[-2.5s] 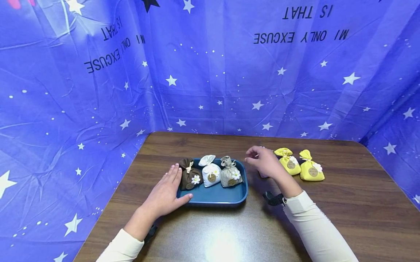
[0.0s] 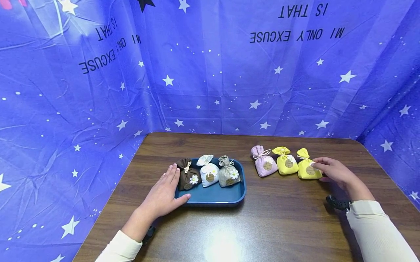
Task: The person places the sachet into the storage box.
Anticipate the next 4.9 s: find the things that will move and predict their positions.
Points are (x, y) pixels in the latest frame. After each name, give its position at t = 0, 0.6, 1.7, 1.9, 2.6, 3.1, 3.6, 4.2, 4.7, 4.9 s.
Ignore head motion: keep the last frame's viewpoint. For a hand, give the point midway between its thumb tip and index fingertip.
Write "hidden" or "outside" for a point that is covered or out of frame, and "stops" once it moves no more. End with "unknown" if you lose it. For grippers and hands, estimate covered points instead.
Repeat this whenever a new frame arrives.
yellow cloth sachet: (308, 167) (308, 167) (304, 161) (301, 161) (287, 160) (274, 161) (262, 163) (244, 165) (229, 172) (225, 173)
right hand: (313, 164) (313, 166) (310, 161) (308, 160) (294, 158) (280, 159) (268, 160) (249, 162) (234, 168) (230, 170)

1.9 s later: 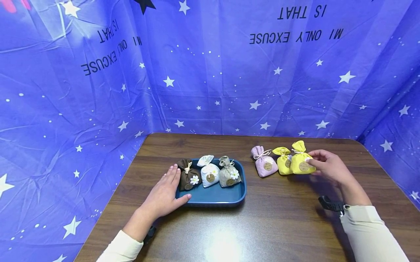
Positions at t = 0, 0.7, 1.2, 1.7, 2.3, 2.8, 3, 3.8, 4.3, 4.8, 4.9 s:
yellow cloth sachet: (301, 161) (287, 160) (274, 161) (262, 163) (244, 165) (230, 172) (226, 173) (205, 184) (197, 187) (190, 186) (189, 186)
right hand: (308, 160) (294, 158) (280, 159) (268, 160) (249, 162) (234, 169) (230, 170) (209, 182) (201, 185) (194, 187) (194, 188)

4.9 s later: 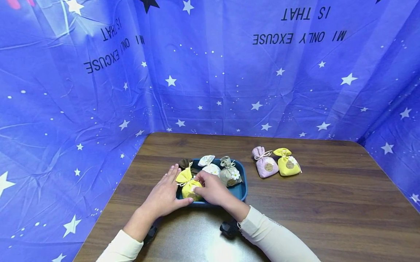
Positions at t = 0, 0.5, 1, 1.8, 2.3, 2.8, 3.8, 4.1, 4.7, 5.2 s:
right hand: (195, 187) (195, 189) (211, 178) (262, 157) (286, 157) (297, 159) (292, 159) stops

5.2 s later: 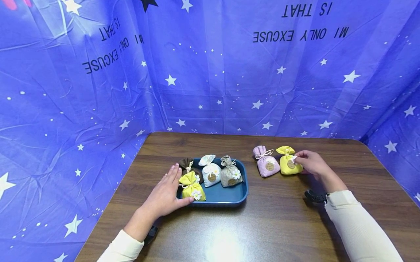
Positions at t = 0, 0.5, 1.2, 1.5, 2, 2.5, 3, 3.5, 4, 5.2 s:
yellow cloth sachet: (289, 162) (289, 162) (290, 161) (289, 161) (283, 161) (276, 162) (264, 164) (254, 166) (241, 170) (218, 181)
right hand: (294, 160) (295, 159) (297, 158) (296, 158) (291, 159) (284, 159) (272, 160) (261, 162) (248, 167) (224, 178)

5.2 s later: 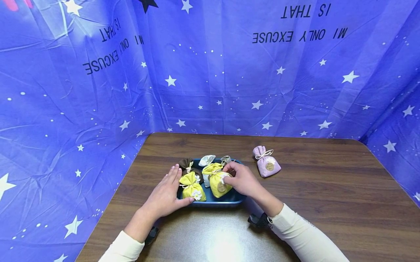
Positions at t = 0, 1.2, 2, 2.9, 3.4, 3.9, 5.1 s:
yellow cloth sachet: (218, 181) (208, 188) stops
right hand: (224, 178) (213, 187) (223, 180) (264, 160) (273, 158) (274, 160) (272, 162)

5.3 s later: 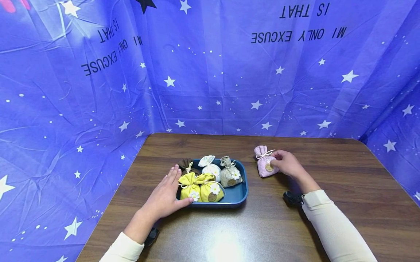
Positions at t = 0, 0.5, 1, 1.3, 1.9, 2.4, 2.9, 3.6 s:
pink cloth sachet: (265, 163) (265, 164) (265, 164) (264, 164) (259, 164) (248, 168) (237, 173) hidden
right hand: (273, 162) (273, 162) (273, 162) (272, 162) (267, 162) (256, 166) (245, 171) unknown

